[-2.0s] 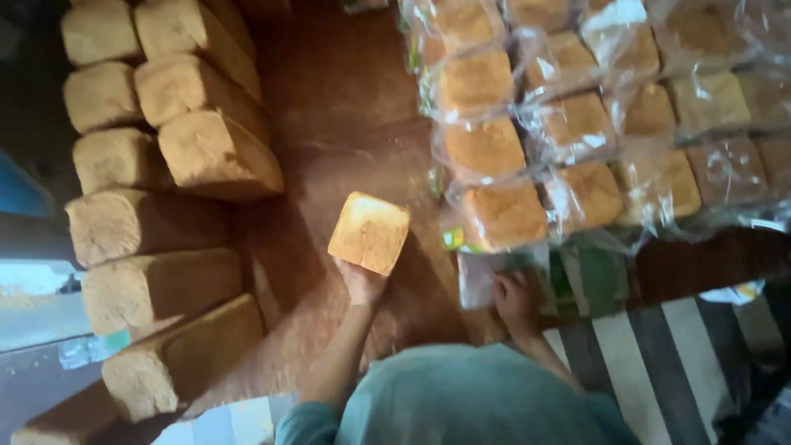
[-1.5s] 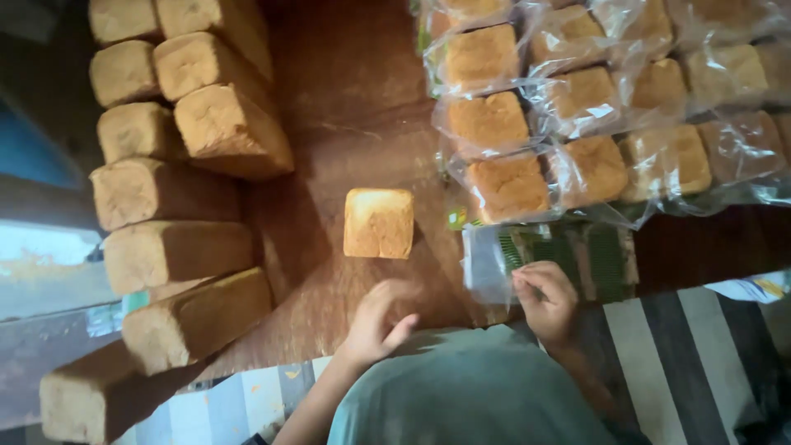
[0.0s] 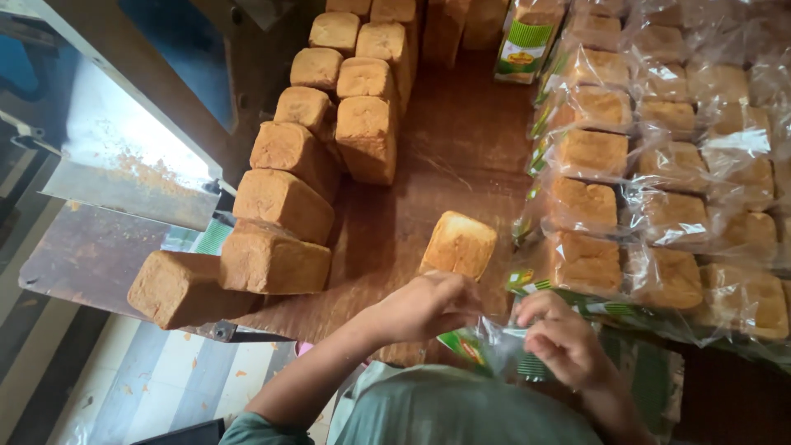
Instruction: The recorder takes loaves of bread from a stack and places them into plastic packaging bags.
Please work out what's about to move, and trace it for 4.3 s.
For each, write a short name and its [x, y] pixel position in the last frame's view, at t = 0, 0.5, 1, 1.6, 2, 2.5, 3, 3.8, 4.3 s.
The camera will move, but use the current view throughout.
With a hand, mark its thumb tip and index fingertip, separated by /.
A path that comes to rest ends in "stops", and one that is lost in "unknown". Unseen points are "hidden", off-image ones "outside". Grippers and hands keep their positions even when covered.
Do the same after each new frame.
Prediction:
golden bread loaf: [459, 248] [459, 248] [459, 248] [459, 248] [459, 248] [459, 248] [449, 270] [440, 272] [402, 353]
clear plastic bag with green label: [497, 349] [476, 342] [470, 340] [475, 332] [461, 306] [452, 271] [447, 272] [439, 271] [402, 352]
left hand: [472, 322]/[469, 303] [470, 315]/[470, 312] [423, 290]/[431, 307] [421, 257]/[424, 270] [439, 224]/[436, 229] [460, 202]/[457, 212] [435, 245]/[434, 236] [409, 275]/[410, 265] [367, 361]/[369, 343]
right hand: [525, 346]/[533, 345] [504, 333]/[507, 331] [512, 335]/[503, 326] [532, 290]/[508, 287] [502, 268]/[491, 262] [511, 249]/[503, 249] [480, 278]/[477, 272] [459, 303]/[456, 303] [427, 347]/[430, 349]

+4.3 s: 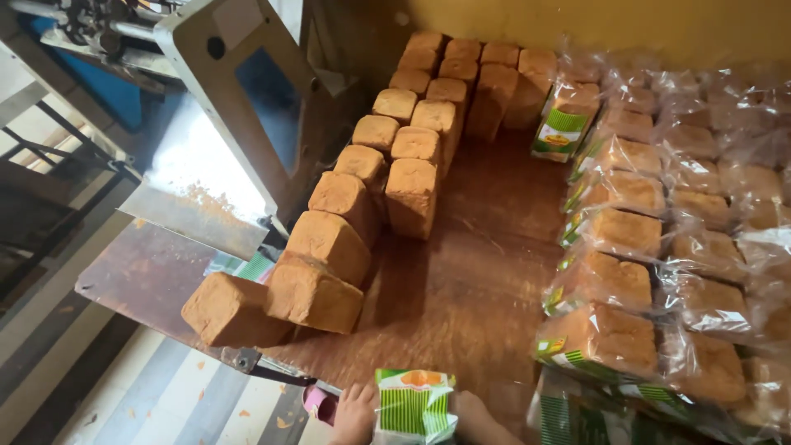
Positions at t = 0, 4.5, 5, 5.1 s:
golden bread loaf: [414, 405] [575, 139] stops
clear plastic bag with green label: [414, 405] [571, 148] stops
golden bread loaf: [491, 100] [501, 86] [496, 130] [502, 145]
left hand: [379, 407]/[383, 389] [505, 114]/[472, 105] [498, 155]/[465, 142] [498, 173]/[468, 159]

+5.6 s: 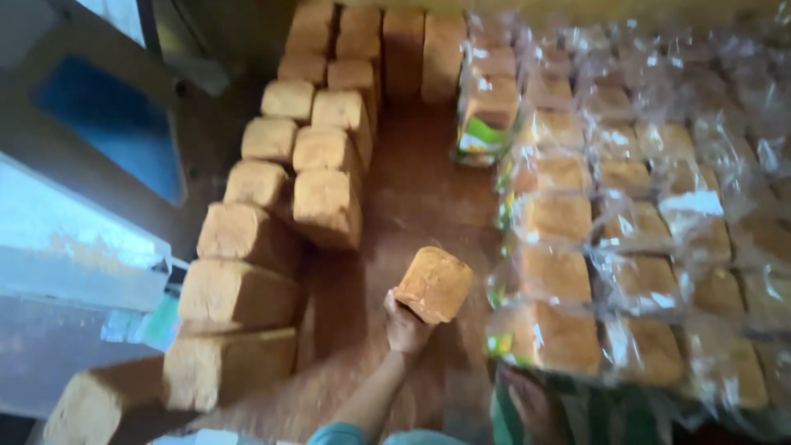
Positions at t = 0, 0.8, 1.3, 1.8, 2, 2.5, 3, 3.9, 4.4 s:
golden bread loaf: [433, 286] [436, 326] stops
clear plastic bag with green label: [556, 405] [543, 388] [508, 427] [474, 444] [461, 438] [476, 430] outside [447, 410] outside
left hand: [439, 307]/[395, 288] [428, 417]/[417, 372] [464, 437]/[468, 436] [459, 418]/[452, 417] [457, 414]/[440, 413] [436, 374]/[439, 394] [426, 398]/[439, 403] outside/[465, 418] [450, 441]/[455, 434]
right hand: [510, 395]/[506, 378] [534, 411]/[535, 400] [505, 444]/[516, 383] outside/[492, 424] outside/[474, 433] [540, 391]/[537, 411] [518, 419]/[507, 430] [493, 433]/[490, 412] outside/[497, 412]

